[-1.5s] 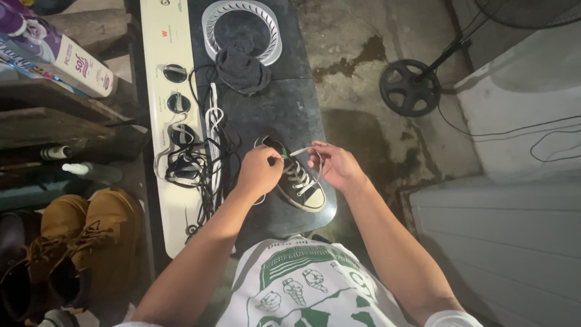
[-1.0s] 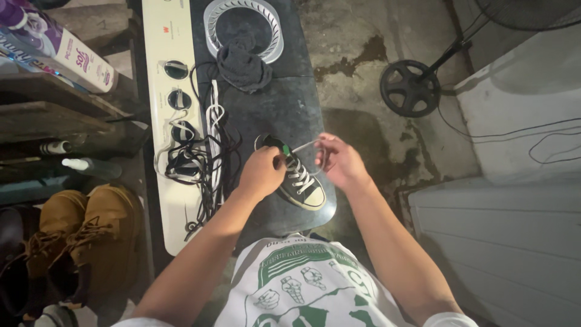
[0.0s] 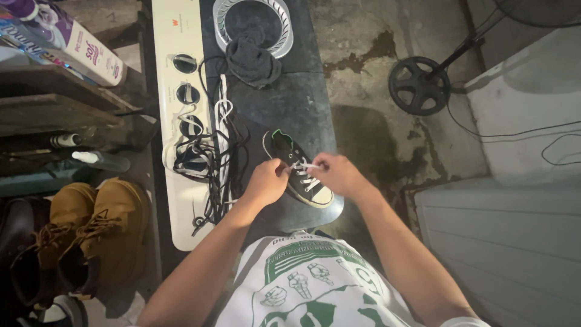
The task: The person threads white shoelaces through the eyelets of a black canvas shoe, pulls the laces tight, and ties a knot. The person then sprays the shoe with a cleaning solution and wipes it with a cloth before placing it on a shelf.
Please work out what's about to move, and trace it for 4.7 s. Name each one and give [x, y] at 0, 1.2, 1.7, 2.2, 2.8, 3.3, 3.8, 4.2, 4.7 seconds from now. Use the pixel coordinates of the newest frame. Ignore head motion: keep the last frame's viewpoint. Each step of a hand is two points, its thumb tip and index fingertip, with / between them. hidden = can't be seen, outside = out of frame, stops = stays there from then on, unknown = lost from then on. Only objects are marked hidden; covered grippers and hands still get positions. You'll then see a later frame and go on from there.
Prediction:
left hand: [288, 169]/[285, 169] [299, 179]/[303, 178] [300, 175]/[306, 191] [311, 186]/[310, 193] [306, 176]/[310, 187] [300, 179]/[303, 188] [304, 179]/[305, 186] [301, 183]/[308, 186] [304, 178]/[307, 184]
right hand: [311, 170]/[315, 168] [308, 173]/[307, 185] [310, 173]/[304, 179] [314, 189]/[304, 190] [312, 194]/[305, 193] [310, 178]/[303, 177] [317, 170]/[311, 163] [310, 170]/[305, 160] [316, 164]/[315, 161]

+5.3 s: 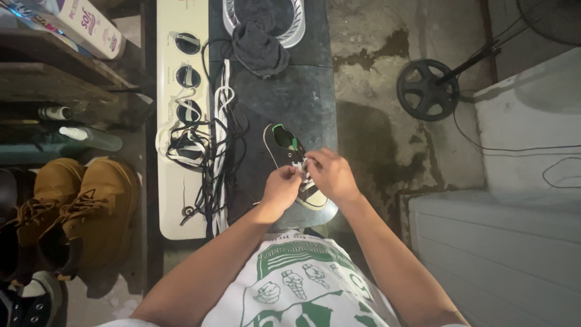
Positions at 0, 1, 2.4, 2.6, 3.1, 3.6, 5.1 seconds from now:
left hand: [301, 173]/[304, 177] [284, 174]/[277, 171] [301, 148]/[306, 153] [301, 145]/[306, 147] [299, 152]/[301, 147] [297, 156]/[293, 147] [302, 149]/[299, 148]
right hand: [311, 162]/[307, 154] [356, 133]/[372, 127] [326, 131]/[318, 137] [317, 137]/[305, 139] [306, 147]/[300, 143] [303, 152]/[298, 150] [309, 150]/[306, 150]

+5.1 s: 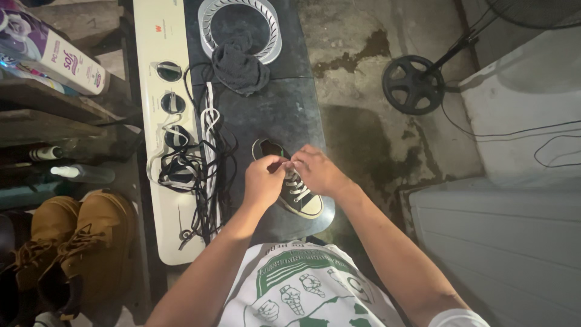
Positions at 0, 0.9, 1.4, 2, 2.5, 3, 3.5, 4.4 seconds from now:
white shoelace: [293, 178] [292, 176] [293, 176] [291, 178] [295, 180] [297, 183] [297, 180] [304, 183]
left hand: [289, 163]/[286, 162] [286, 166]/[284, 169] [283, 168]/[285, 169] [261, 172]/[261, 177] [274, 187]/[270, 181] [268, 191]/[270, 190] [274, 188]/[271, 190] [279, 165]/[282, 178]
right hand: [297, 163]/[294, 163] [297, 182]/[296, 175] [298, 169]/[300, 166] [319, 173]/[321, 173] [312, 171]/[309, 171] [314, 170]/[311, 170] [317, 167]/[309, 165] [306, 153]/[304, 161]

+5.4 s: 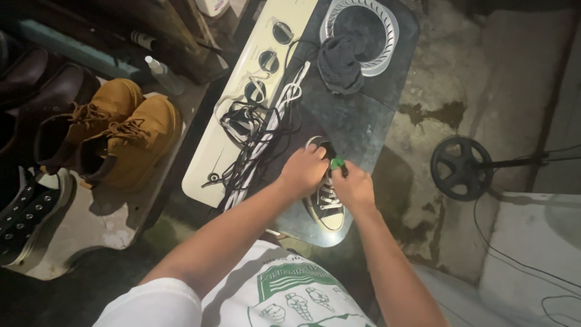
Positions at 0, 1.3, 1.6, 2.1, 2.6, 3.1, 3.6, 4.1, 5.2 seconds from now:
black canvas sneaker: [325, 186] [220, 214] [227, 187] [181, 154] [73, 153] [92, 154] [226, 192] [246, 204] [288, 229]
dark gray cloth: [341, 64] [341, 64] [368, 64] [336, 107] [358, 111] stops
small clear spray bottle: [164, 76] [164, 76] [164, 76] [164, 76] [179, 59] [210, 160] [245, 277] [267, 266] [341, 292]
left hand: [324, 174]/[324, 168] [222, 234]/[230, 222] [218, 208]/[231, 205] [172, 159]/[188, 161] [80, 160]/[105, 161] [105, 149]/[125, 160] [233, 175]/[237, 186] [251, 189]/[255, 199] [267, 235]/[284, 234]
right hand: [336, 167]/[340, 168] [379, 96]/[378, 106] [391, 73]/[395, 75] [300, 114]/[319, 105] [171, 66]/[192, 46] [243, 120]/[225, 139] [267, 231]/[250, 254] [288, 225]/[269, 248] [370, 234]/[344, 252]

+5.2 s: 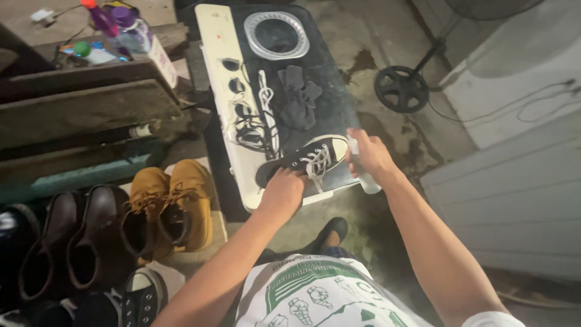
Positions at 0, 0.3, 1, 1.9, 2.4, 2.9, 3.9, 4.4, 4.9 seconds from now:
black canvas sneaker: [307, 161] [313, 158] [317, 160] [330, 151] [324, 131] [249, 146] [134, 198] [176, 182] [260, 147]
dark gray cloth: [298, 96] [298, 96] [298, 96] [298, 96] [298, 96] [298, 96] [298, 96] [284, 98] [332, 126]
small clear spray bottle: [362, 167] [365, 167] [352, 157] [391, 155] [380, 143] [304, 141] [150, 142] [152, 147] [152, 147]
left hand: [299, 186]/[308, 180] [318, 184]/[321, 182] [336, 181]/[340, 173] [328, 178]/[332, 169] [321, 157]/[319, 158] [244, 154]/[252, 159] [121, 205]/[137, 199] [162, 190]/[177, 183] [248, 144]/[257, 151]
right hand: [352, 130]/[349, 156] [349, 132]/[347, 155] [328, 126]/[338, 151] [376, 123]/[376, 147] [376, 110]/[369, 133] [283, 120]/[291, 133] [133, 143]/[142, 142] [258, 120]/[263, 106] [339, 93]/[334, 96]

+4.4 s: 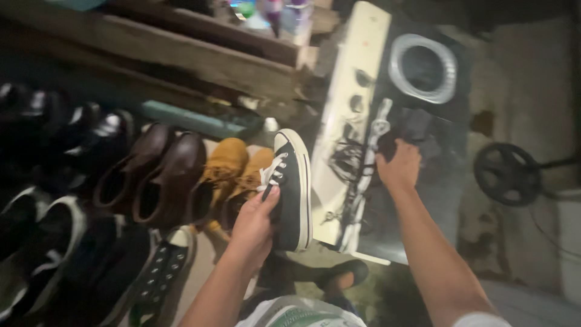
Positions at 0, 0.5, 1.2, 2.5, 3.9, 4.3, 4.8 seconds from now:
black canvas sneaker: [290, 189] [383, 193] [427, 212] [403, 240] [410, 218] [403, 229] [419, 233]
dark gray cloth: [410, 136] [449, 198] [408, 231] [403, 203] [419, 215] [413, 210] [380, 192]
left hand: [275, 190]/[290, 188] [374, 185]/[375, 194] [429, 207]/[430, 213] [408, 232]/[404, 235] [404, 243]/[402, 236] [397, 248]/[395, 232] [394, 252]/[391, 240]
right hand: [381, 152]/[394, 140] [512, 191]/[500, 187] [453, 202]/[470, 183] [414, 204]/[417, 186] [465, 206]/[459, 201] [406, 217]/[402, 209] [410, 226]/[407, 219]

